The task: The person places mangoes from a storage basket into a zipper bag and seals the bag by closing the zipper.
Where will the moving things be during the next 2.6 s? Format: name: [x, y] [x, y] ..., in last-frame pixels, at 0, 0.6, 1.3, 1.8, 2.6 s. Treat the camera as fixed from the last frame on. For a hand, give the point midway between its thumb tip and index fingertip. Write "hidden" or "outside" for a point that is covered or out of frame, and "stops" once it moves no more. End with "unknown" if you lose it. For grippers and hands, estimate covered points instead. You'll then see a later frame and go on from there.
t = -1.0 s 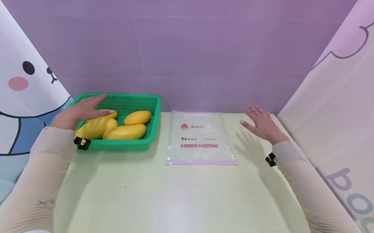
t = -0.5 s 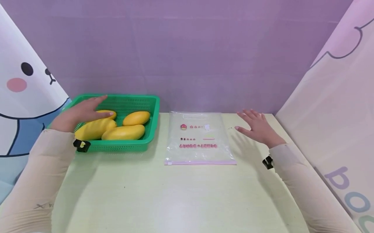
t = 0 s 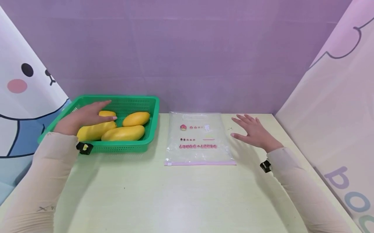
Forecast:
left hand: [112, 110] [116, 116] [121, 120] [124, 124] [128, 126]
right hand: [232, 127] [222, 138] [218, 146] [215, 150] [213, 159]

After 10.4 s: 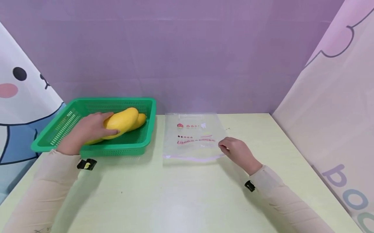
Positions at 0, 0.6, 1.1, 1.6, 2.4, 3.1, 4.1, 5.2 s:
large yellow mango: [120, 123] [121, 123] [125, 122] [129, 122] [138, 127] [146, 131] [165, 142] [181, 158]
left hand: [115, 123] [115, 123] [118, 123] [122, 124] [132, 128] [140, 133] [158, 144] [175, 158]

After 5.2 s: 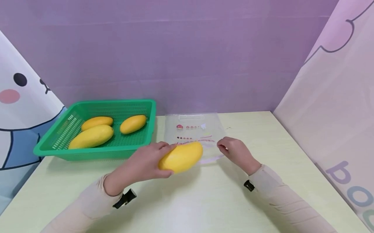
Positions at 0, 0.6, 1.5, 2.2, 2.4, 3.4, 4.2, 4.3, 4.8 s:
large yellow mango: [180, 159] [187, 165] [192, 166] [194, 163] [195, 163] [197, 161] [201, 161] stops
left hand: [174, 159] [181, 166] [186, 168] [189, 165] [189, 165] [192, 163] [198, 164] stops

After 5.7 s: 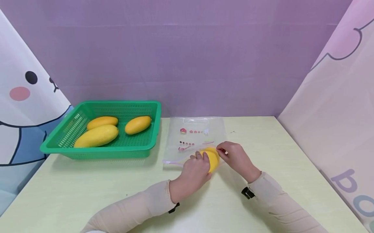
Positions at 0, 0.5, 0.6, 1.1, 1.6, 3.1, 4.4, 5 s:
large yellow mango: [206, 162] [206, 161] [206, 161] [204, 156] [201, 151] [199, 146] [197, 148] [196, 150]
left hand: [207, 163] [205, 161] [204, 160] [202, 157] [199, 155] [196, 151] [203, 166] [182, 148]

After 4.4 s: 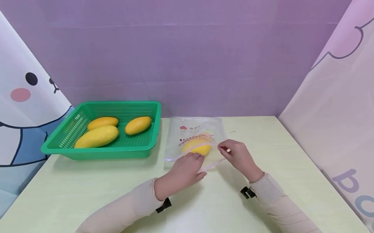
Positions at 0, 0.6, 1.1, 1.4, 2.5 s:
left hand: [203, 167] [182, 148] [148, 130] [135, 122] unknown

